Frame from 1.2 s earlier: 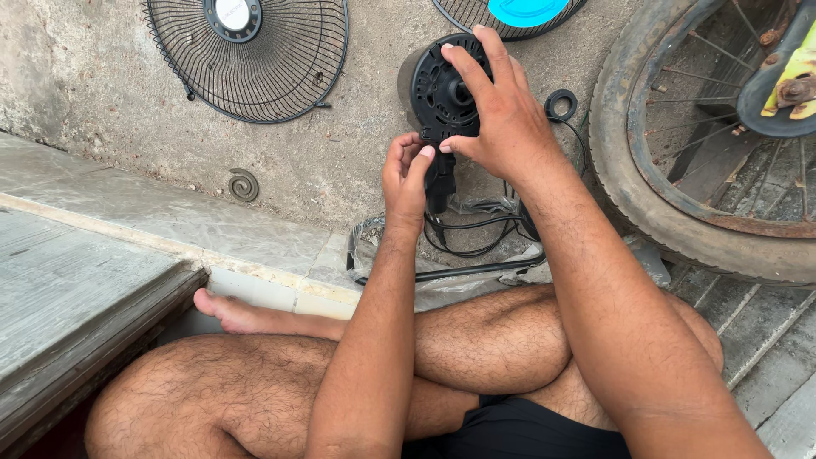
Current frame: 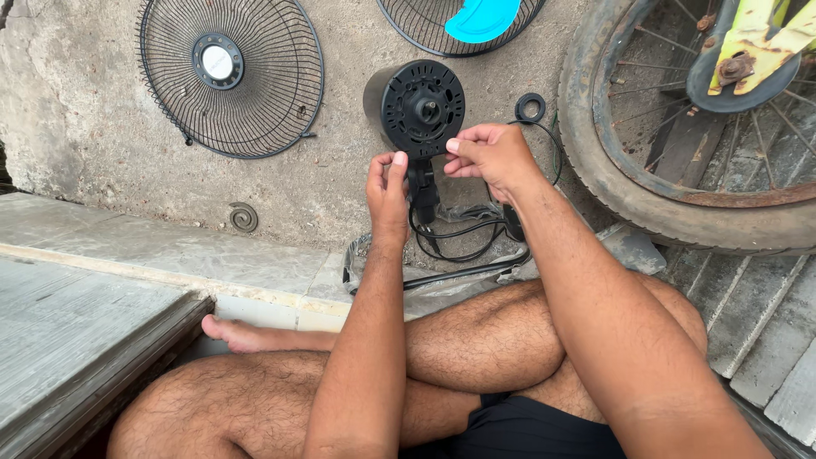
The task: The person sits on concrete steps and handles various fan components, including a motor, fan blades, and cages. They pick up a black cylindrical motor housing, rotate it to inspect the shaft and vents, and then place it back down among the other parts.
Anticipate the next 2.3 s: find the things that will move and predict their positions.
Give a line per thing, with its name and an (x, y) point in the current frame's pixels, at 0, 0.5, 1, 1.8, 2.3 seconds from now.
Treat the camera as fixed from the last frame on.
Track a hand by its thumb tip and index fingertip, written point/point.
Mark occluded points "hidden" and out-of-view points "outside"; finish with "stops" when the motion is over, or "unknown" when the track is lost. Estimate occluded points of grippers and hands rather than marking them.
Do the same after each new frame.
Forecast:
left hand: (397, 155)/(401, 157) (409, 159)/(389, 130) (408, 164)/(392, 137) stops
right hand: (452, 144)/(453, 146) (434, 160)/(438, 66) (422, 156)/(433, 69) (418, 156)/(427, 70) (414, 158)/(422, 76)

